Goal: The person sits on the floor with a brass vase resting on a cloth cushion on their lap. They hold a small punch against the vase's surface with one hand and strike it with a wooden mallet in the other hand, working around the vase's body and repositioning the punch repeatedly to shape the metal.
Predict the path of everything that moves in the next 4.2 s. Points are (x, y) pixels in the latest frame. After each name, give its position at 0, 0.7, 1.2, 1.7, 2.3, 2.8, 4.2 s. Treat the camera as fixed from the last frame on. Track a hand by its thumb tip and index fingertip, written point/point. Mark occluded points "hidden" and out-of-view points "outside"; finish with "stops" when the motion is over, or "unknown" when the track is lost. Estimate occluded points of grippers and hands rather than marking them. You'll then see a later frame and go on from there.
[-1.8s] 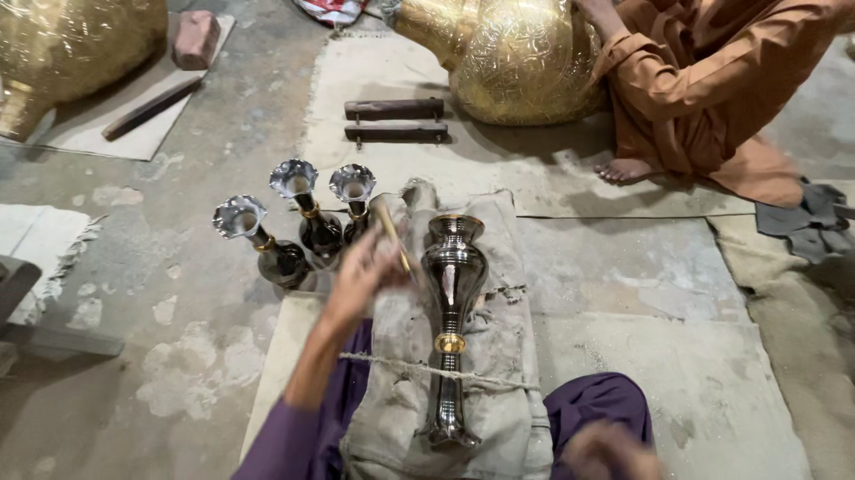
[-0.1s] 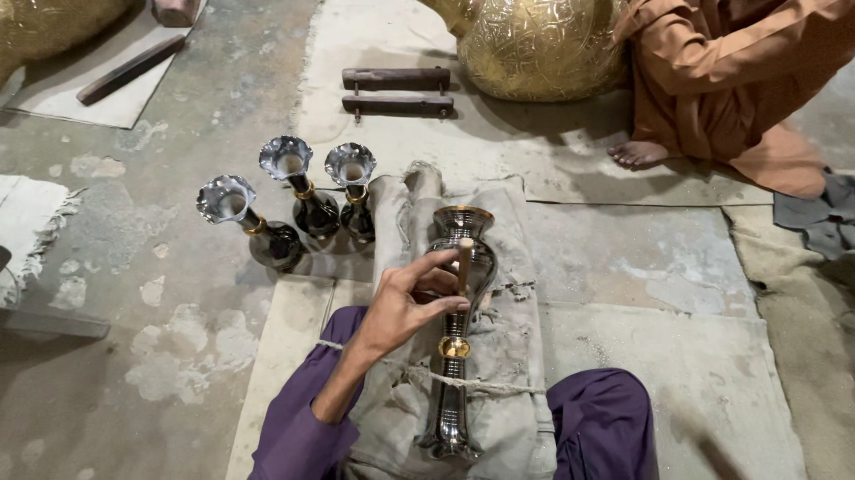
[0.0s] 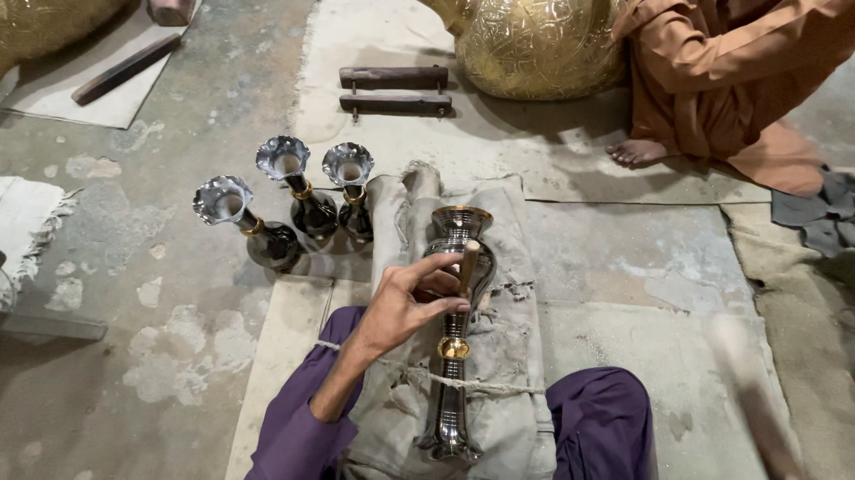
small wooden-handled punch: (466, 272) (481, 280) (500, 288) (505, 291) (505, 292) (480, 281) (472, 285)
flat wooden mallet: (753, 397) (564, 298) (557, 289) (634, 279) (631, 284) (586, 239) (591, 264)
left hand: (461, 302)/(464, 253) (463, 309)/(479, 262) (474, 316)/(505, 270) (476, 319)/(508, 272) (473, 323)/(500, 280) (467, 311)/(479, 262) (458, 319)/(466, 269)
right hand: (716, 430)/(723, 433) (572, 351)/(584, 309) (570, 337)/(580, 282) (617, 337)/(644, 263) (625, 334)/(650, 269) (627, 302)/(619, 229) (613, 298)/(573, 241)

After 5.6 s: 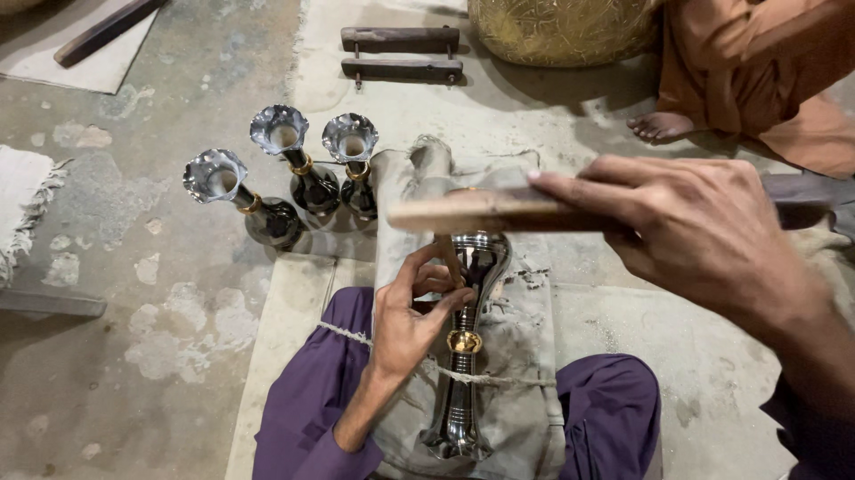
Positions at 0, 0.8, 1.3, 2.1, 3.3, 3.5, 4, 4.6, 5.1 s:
small wooden-handled punch: (450, 263) (487, 266) (510, 277) (493, 283) (440, 261) (487, 269) (511, 285) (502, 281) (487, 286)
flat wooden mallet: (588, 209) (586, 216) (642, 236) (606, 341) (687, 383) (628, 350) (589, 271) (677, 287) (623, 274)
left hand: (469, 292)/(445, 243) (477, 301)/(480, 251) (484, 309)/(506, 259) (473, 300)/(491, 261) (452, 296)/(441, 250) (474, 297)/(486, 251) (476, 310)/(513, 269) (473, 309)/(503, 270) (468, 305)/(488, 264)
right hand: (603, 220)/(549, 181) (629, 252)/(609, 186) (626, 301)/(643, 254) (619, 376)/(630, 328) (562, 400)/(599, 382) (532, 394)/(543, 382) (619, 325)/(624, 272) (651, 313)/(692, 252) (658, 292)/(624, 249)

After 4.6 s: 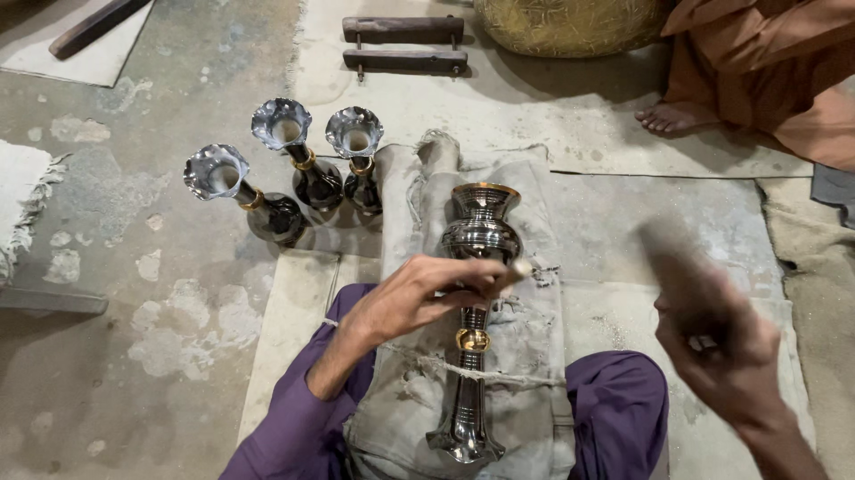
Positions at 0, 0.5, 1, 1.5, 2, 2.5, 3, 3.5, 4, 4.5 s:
small wooden-handled punch: (508, 277) (493, 282) (474, 262) (437, 261) (431, 266) (436, 258) (456, 253) (487, 263) (507, 276) (506, 291)
flat wooden mallet: (684, 283) (629, 270) (624, 230) (626, 220) (564, 168) (582, 178) (580, 194) (586, 212) (639, 248) (602, 291)
left hand: (479, 305)/(509, 266) (474, 301)/(494, 260) (470, 296)/(472, 247) (463, 288)/(433, 251) (459, 289)/(430, 260) (461, 290)/(436, 247) (466, 291)/(454, 242) (470, 300)/(481, 248) (478, 309)/(506, 258) (478, 314)/(515, 268)
right hand: (656, 309)/(700, 247) (664, 287)/(631, 245) (653, 259)/(640, 206) (633, 230)/(586, 194) (550, 177)/(494, 157) (571, 179)/(514, 157) (603, 208)/(558, 164) (620, 258)/(607, 189) (637, 299)/(649, 234) (634, 316)/(634, 284)

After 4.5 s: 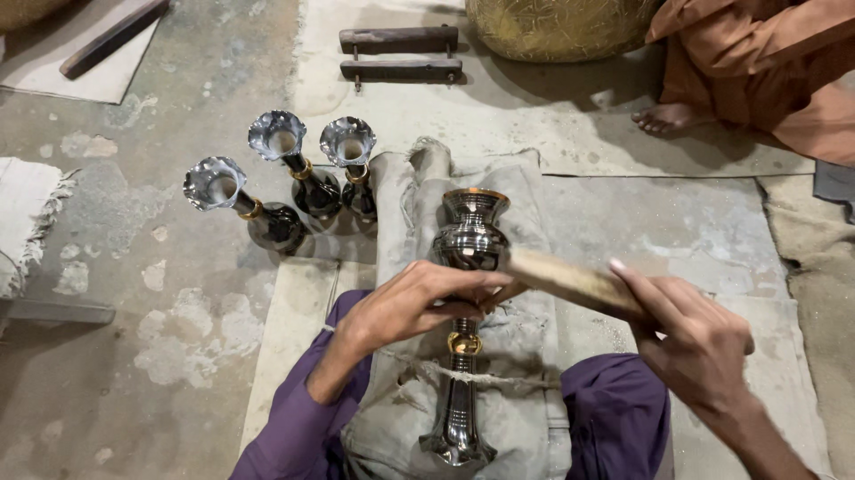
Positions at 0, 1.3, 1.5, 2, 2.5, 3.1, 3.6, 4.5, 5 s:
small wooden-handled punch: (502, 295) (512, 282) (500, 276) (449, 268) (442, 277) (461, 269) (487, 268) (521, 294) (526, 299)
flat wooden mallet: (601, 293) (618, 278) (596, 271) (581, 255) (584, 229) (546, 187) (575, 212) (638, 286) (585, 310)
left hand: (475, 318)/(511, 272) (479, 311)/(509, 266) (476, 309)/(495, 261) (466, 298)/(443, 255) (462, 300)/(436, 258) (468, 303)/(453, 256) (469, 303)/(477, 256) (478, 308)/(518, 274) (484, 317)/(525, 282)
right hand: (635, 318)/(633, 286) (624, 320)/(639, 268) (625, 303)/(630, 258) (603, 285)/(571, 228) (586, 228)/(532, 198) (598, 251)/(585, 173) (605, 274)/(597, 202) (597, 334)/(607, 306) (597, 355)/(599, 315)

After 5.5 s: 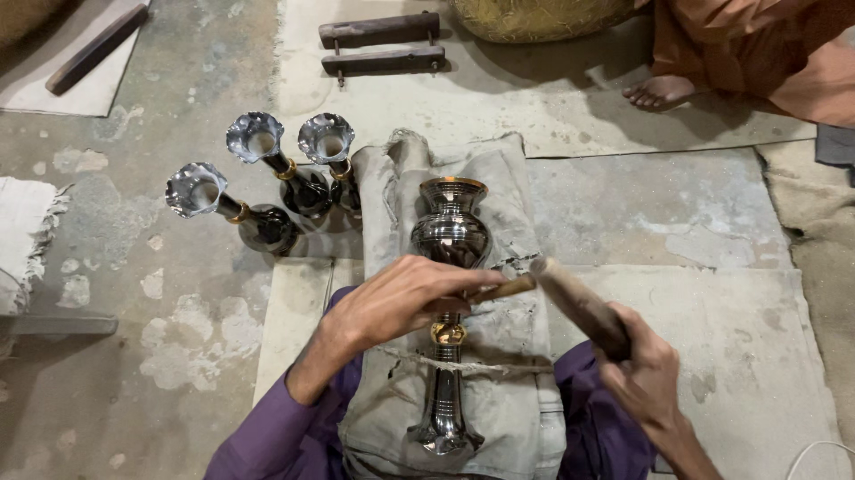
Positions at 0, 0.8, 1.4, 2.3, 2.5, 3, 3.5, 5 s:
small wooden-handled punch: (502, 289) (395, 346) (470, 256) (499, 279) (500, 277) (481, 263) (472, 260) (471, 259)
flat wooden mallet: (588, 313) (533, 438) (630, 308) (602, 280) (599, 276) (626, 233) (620, 241) (595, 215)
left hand: (459, 303)/(506, 271) (434, 360)/(400, 324) (463, 283)/(465, 230) (473, 303)/(505, 260) (472, 303)/(500, 261) (462, 297)/(475, 247) (460, 290)/(461, 240) (462, 291)/(464, 244)
right hand: (600, 343)/(607, 308) (477, 447)/(461, 432) (539, 361)/(546, 349) (643, 303)/(646, 256) (641, 300)/(645, 253) (667, 281)/(667, 208) (660, 270)/(630, 216) (627, 244)/(592, 186)

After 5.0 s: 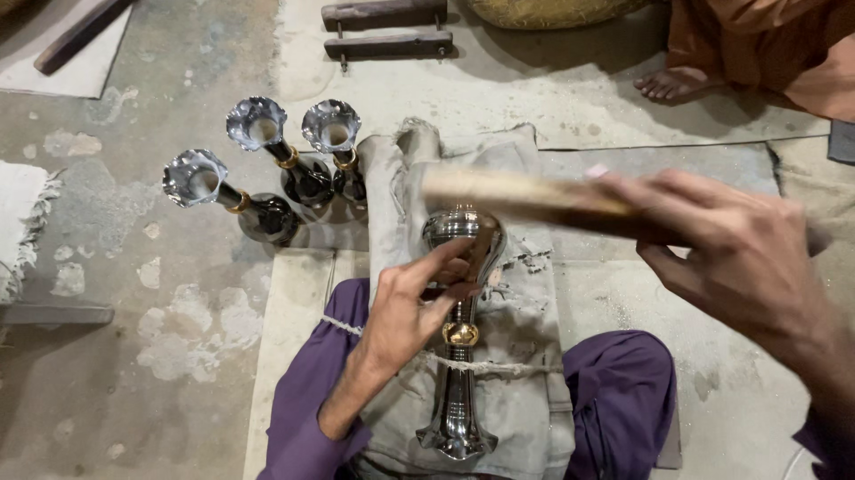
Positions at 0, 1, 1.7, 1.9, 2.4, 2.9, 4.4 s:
small wooden-handled punch: (478, 253) (499, 266) (516, 285) (514, 292) (521, 268) (524, 274) (457, 257)
flat wooden mallet: (608, 211) (688, 225) (647, 299) (634, 313) (557, 276) (598, 284) (580, 207)
left hand: (468, 286)/(472, 238) (480, 302)/(499, 245) (471, 311)/(513, 265) (469, 313)/(513, 276) (482, 295)/(516, 251) (479, 294)/(517, 254) (465, 289)/(449, 241)
right hand: (638, 241)/(606, 181) (661, 292)/(687, 234) (641, 309)/(651, 281) (631, 318)/(649, 284) (581, 330)/(582, 274) (611, 315)/(627, 278) (618, 233)/(595, 180)

